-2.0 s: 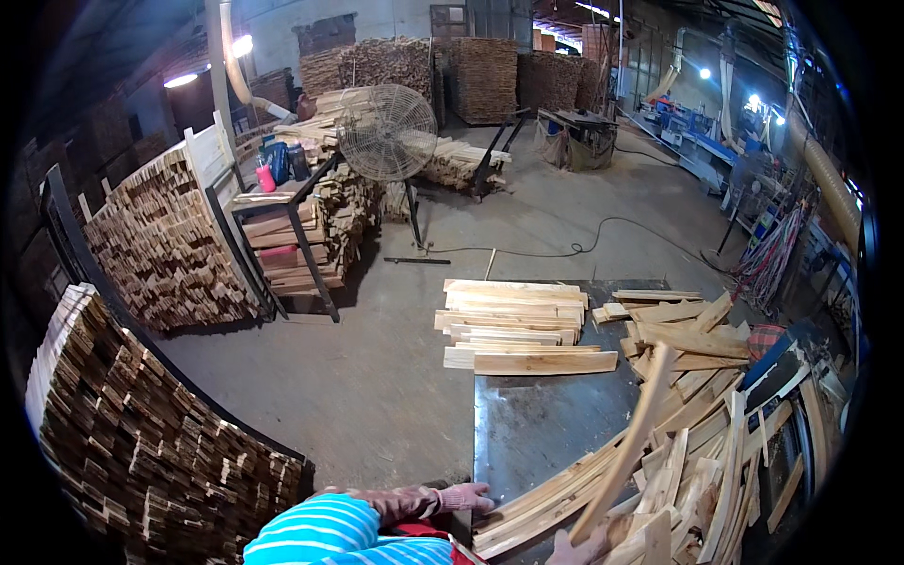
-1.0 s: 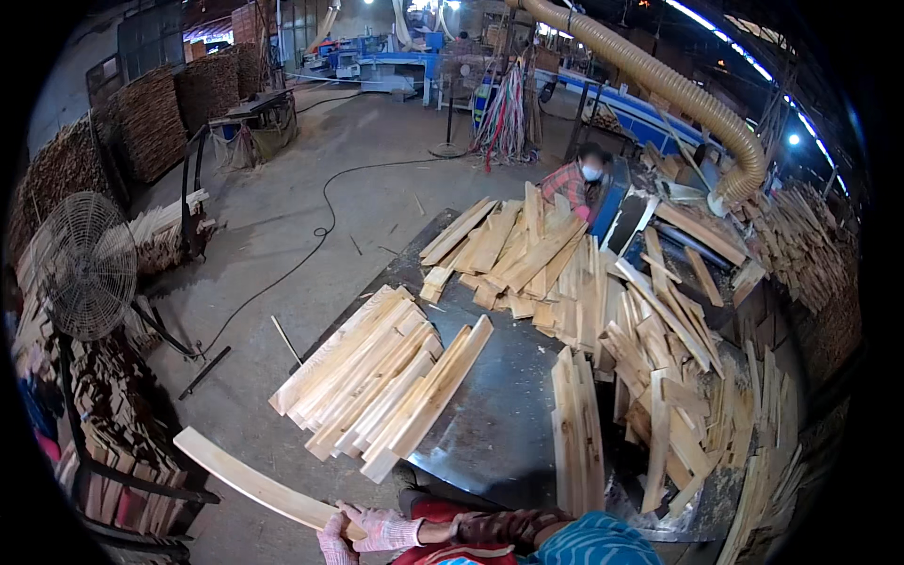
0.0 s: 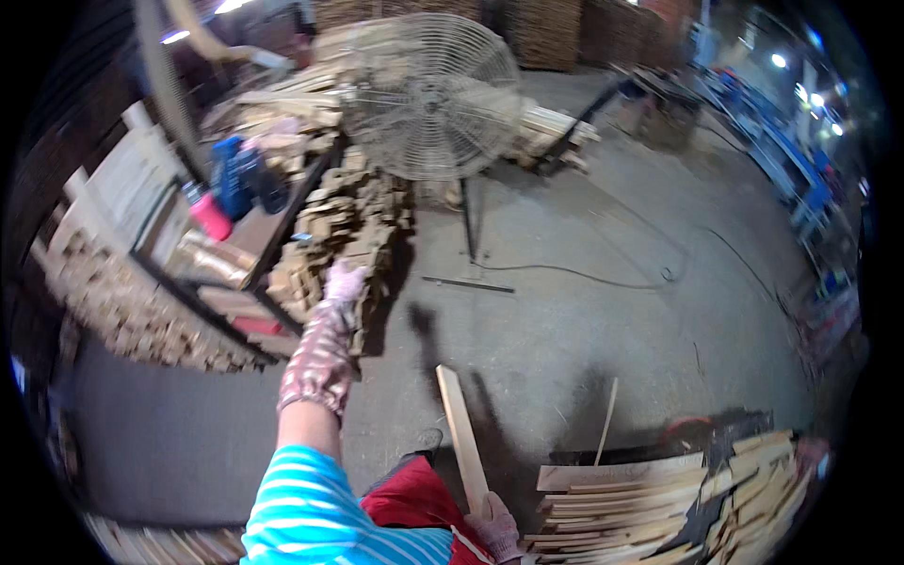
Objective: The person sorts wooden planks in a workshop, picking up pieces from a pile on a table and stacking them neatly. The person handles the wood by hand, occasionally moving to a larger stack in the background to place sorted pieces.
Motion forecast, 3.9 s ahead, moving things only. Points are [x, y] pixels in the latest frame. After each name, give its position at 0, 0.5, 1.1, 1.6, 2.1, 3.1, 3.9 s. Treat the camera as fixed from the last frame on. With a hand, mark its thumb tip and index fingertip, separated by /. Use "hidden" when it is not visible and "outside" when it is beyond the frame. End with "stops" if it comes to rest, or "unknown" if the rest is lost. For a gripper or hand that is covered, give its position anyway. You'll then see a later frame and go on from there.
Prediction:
pale wooden plank: [463, 441] [439, 414] [443, 426] [441, 417] [447, 413] outside outside
metal hook tool: hidden hidden hidden hidden [444, 278] [745, 386] [720, 390]
left hand: [361, 270]/[339, 262] [354, 224]/[353, 226] [369, 219]/[371, 221] [365, 228]/[369, 229] [453, 293]/[457, 299] [733, 412]/[723, 424] [713, 409]/[706, 423]
right hand: [463, 518]/[488, 495] [419, 461]/[439, 454] [423, 464]/[441, 462] [422, 455]/[439, 454] [424, 463]/[450, 456] outside outside

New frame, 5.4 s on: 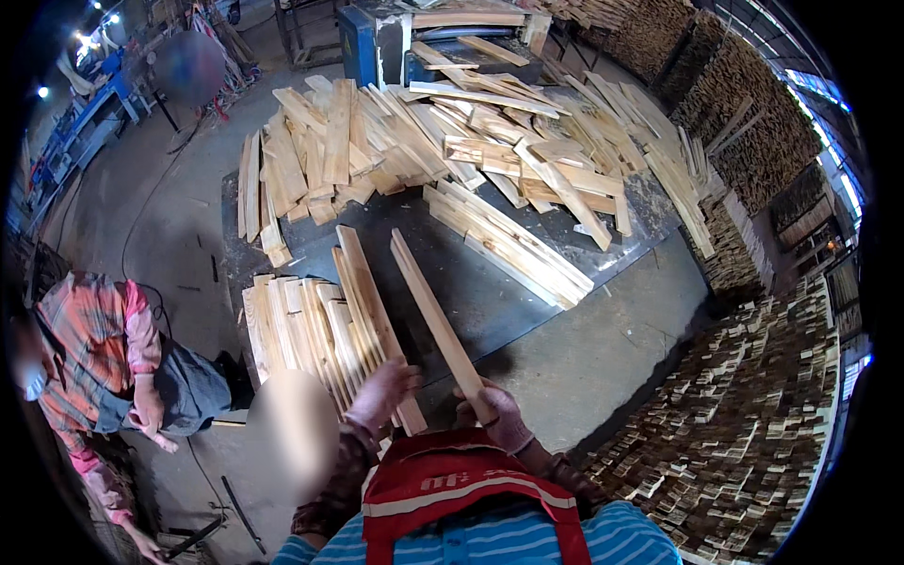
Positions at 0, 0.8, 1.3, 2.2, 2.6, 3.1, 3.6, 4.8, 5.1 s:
pale wooden plank: [439, 325] [488, 264] [448, 240] [507, 190] [496, 204] [444, 279] [460, 255] [481, 268] [481, 268]
tan wooden plank: [558, 148] [558, 148] [558, 148] [558, 148] [550, 148] [581, 190] [552, 177] [513, 216] [493, 266]
wide tan wooden plank: hidden hidden [566, 180] [566, 180] [566, 180] [566, 180] [566, 180] [553, 182] [543, 183]
left hand: [392, 363]/[404, 363] [494, 295]/[489, 289] [460, 253]/[457, 254] [557, 223]/[543, 226] [524, 200]/[519, 197] [450, 287]/[454, 293] [478, 267]/[473, 264] [482, 243]/[488, 241] [453, 295]/[460, 289]
right hand: [482, 391]/[466, 377] [565, 297]/[531, 308] [543, 276]/[536, 273] [566, 235]/[559, 222] [538, 167]/[527, 173] [596, 234]/[588, 247] [591, 231]/[584, 246] [564, 197]/[564, 169] [573, 200]/[570, 174]

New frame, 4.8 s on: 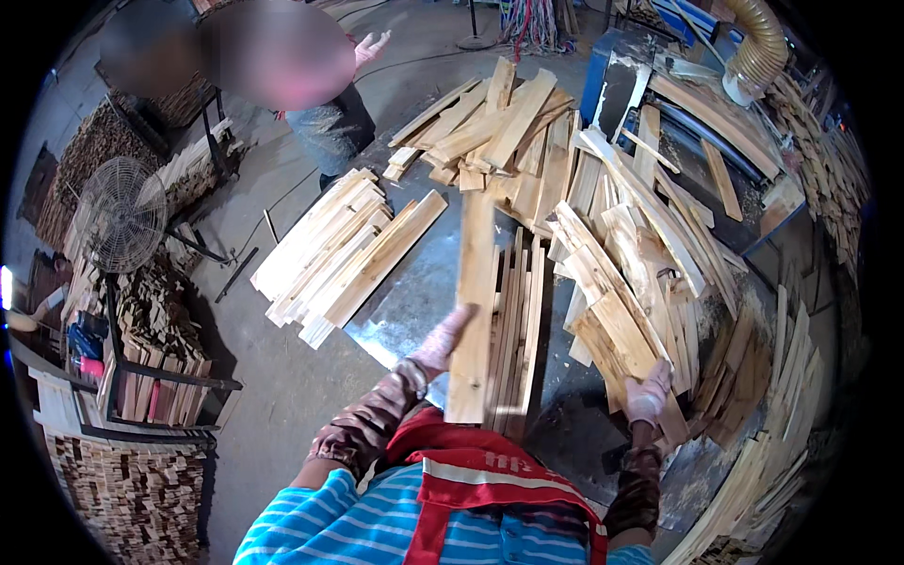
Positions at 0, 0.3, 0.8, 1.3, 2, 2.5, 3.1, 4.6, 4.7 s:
tan wooden plank: [473, 307] [449, 331] [471, 323] [486, 321] [486, 321] [486, 321] [486, 321] hidden hidden
wide tan wooden plank: [631, 353] [629, 345] [622, 346] [599, 330] [606, 341] [585, 304] [455, 300] hidden hidden
long knotty wooden plank: hidden hidden hidden [634, 331] [634, 331] [634, 331] [613, 320] [536, 306] [560, 300]
brown wooden plank: hidden hidden hidden [649, 352] [649, 352] [649, 352] [649, 352] [645, 383] [675, 387]
left hand: [470, 308]/[490, 317] [431, 320]/[450, 326] [471, 345]/[466, 340] [430, 298]/[423, 285] [369, 286]/[373, 257] [432, 290]/[433, 283] [452, 339]/[454, 323] [532, 338]/[537, 322] [550, 346]/[558, 323]
right hand: [628, 378]/[659, 356] [635, 392]/[664, 368] [639, 380]/[656, 371] [575, 419]/[610, 404] [596, 402]/[586, 397] [559, 359]/[549, 346] [631, 365]/[661, 356] [587, 388]/[612, 372] [593, 372]/[621, 361]

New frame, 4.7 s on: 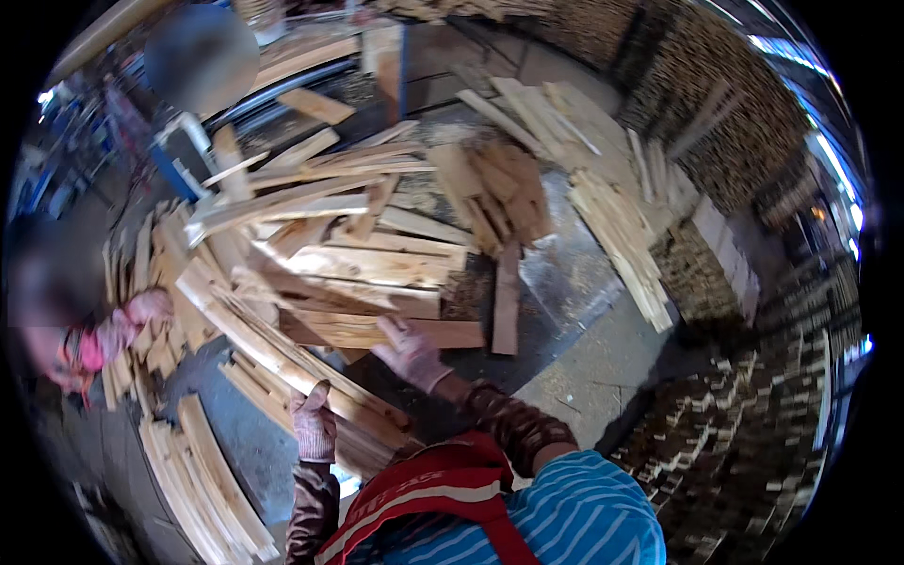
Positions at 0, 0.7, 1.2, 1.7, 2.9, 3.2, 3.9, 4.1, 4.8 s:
long knotty wooden plank: [290, 356] [324, 377] hidden hidden hidden hidden hidden hidden hidden
brown wooden plank: [384, 332] [592, 281] [617, 247] hidden hidden hidden hidden hidden hidden
yellowish knotty wooden plank: hidden [388, 344] [397, 354] [352, 363] [313, 335] [310, 337] [261, 361] [247, 363] [212, 412]
reddish wooden plank: [506, 297] [506, 297] [506, 297] [515, 289] [347, 371] [358, 371] [353, 369] [361, 385] [333, 381]
left hand: [324, 388]/[310, 368] [443, 390]/[436, 377] [405, 359]/[406, 353] [360, 367]/[361, 361] [315, 367]/[318, 359] [330, 347]/[320, 350] [301, 408]/[301, 398] [288, 411]/[288, 403] [195, 423]/[200, 418]
right hand: [378, 353]/[386, 318] [578, 314]/[569, 317] [632, 266]/[635, 251] [504, 316]/[522, 287] [364, 388]/[346, 384] [371, 396]/[363, 388] [435, 423]/[415, 391] [435, 436]/[416, 411] [395, 416]/[397, 409]

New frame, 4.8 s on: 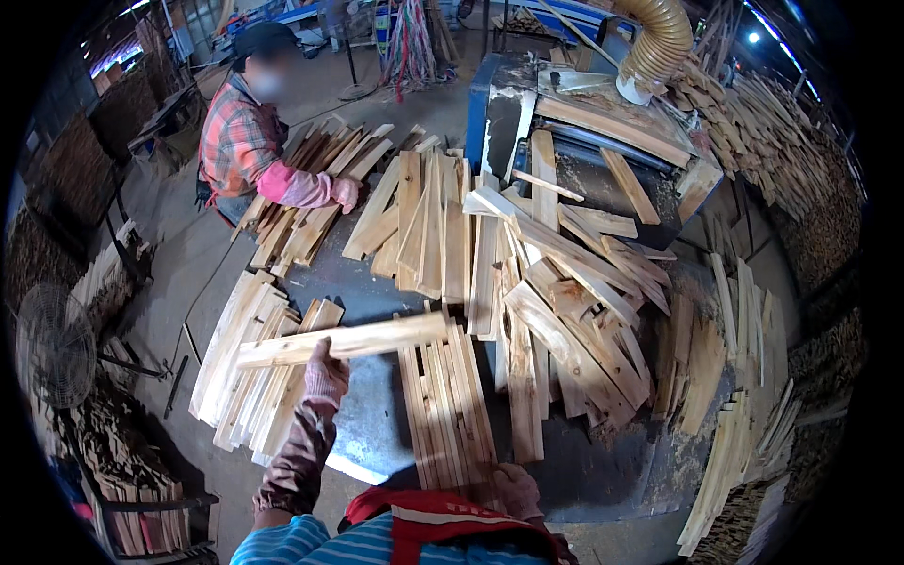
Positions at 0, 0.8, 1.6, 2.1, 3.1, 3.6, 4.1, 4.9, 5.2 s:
yellowish knotty wooden plank: [343, 340] [376, 211] stops
yellow-streaked wooden plank: [523, 384] [523, 372] [448, 363] [420, 363] [429, 377] [392, 378] [372, 402] [370, 208] [331, 215]
smooth pale wooden plank: hidden hidden [533, 357] [532, 355] [538, 391] [522, 412] [487, 380] [500, 379] [467, 349]
left hand: [322, 337]/[329, 336] [387, 278]/[406, 271] [436, 430]/[442, 415] [410, 409]/[406, 398] [402, 417]/[403, 412] [377, 432]/[379, 424] [374, 430]/[377, 428] [352, 279]/[345, 281] [419, 379]/[425, 373]
right hand: [496, 472]/[499, 467] [510, 432]/[540, 411] [525, 411]/[549, 380] [575, 385]/[593, 366] [524, 470]/[551, 435] [520, 522]/[562, 488] [517, 499]/[550, 463] [505, 484]/[539, 458] [488, 474]/[517, 439]

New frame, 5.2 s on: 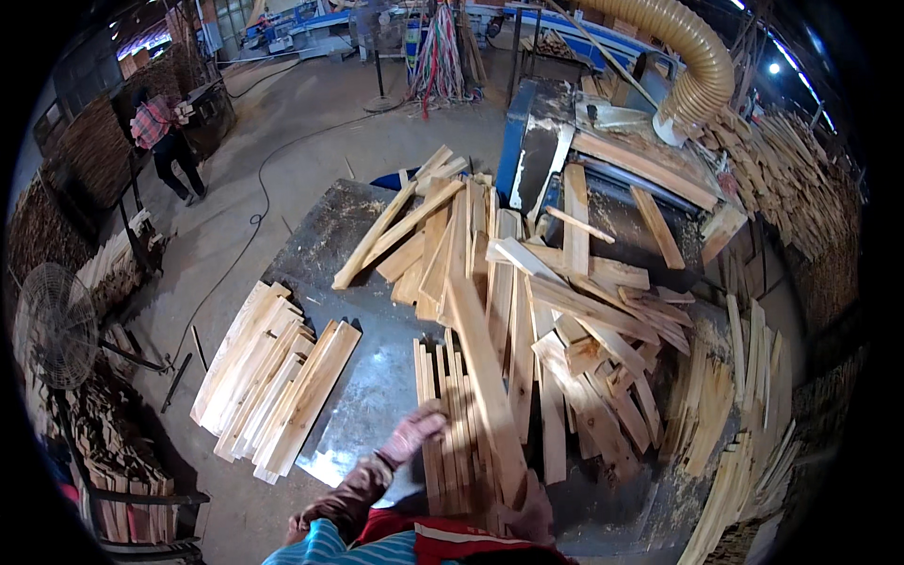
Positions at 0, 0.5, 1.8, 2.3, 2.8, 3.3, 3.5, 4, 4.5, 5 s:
yellowish knotty wooden plank: [410, 226] [410, 226] [410, 226] [418, 226] [376, 216] [376, 222] [373, 221] [384, 229] stops
smooth pale wooden plank: [487, 384] [387, 403] [330, 371] stops
long wooden plank with dark knot: [521, 360] [521, 360] [521, 360] [521, 360] [521, 346] [514, 332] [493, 355] [405, 291] [396, 329] [358, 374]
whitish wooden plank: [501, 290] [501, 290] [501, 290] [501, 290] [501, 290] [501, 290] [501, 290] [501, 290] [500, 292] [501, 377]
left hand: [437, 411]/[443, 404] [373, 398]/[402, 398] [313, 402]/[295, 386] [367, 278]/[362, 259] [366, 254]/[376, 260] [361, 248]/[376, 262] [374, 246]/[360, 231] [406, 331]/[432, 338] [365, 321]/[411, 329] [356, 389]/[372, 401]
right hand: [496, 507]/[528, 475] [493, 462]/[513, 442] [477, 492]/[491, 493] [483, 494]/[494, 495] [506, 429]/[539, 413] [497, 433]/[533, 419] [465, 479]/[508, 458] [416, 392]/[440, 368] [476, 365]/[511, 347] [484, 469]/[516, 456]

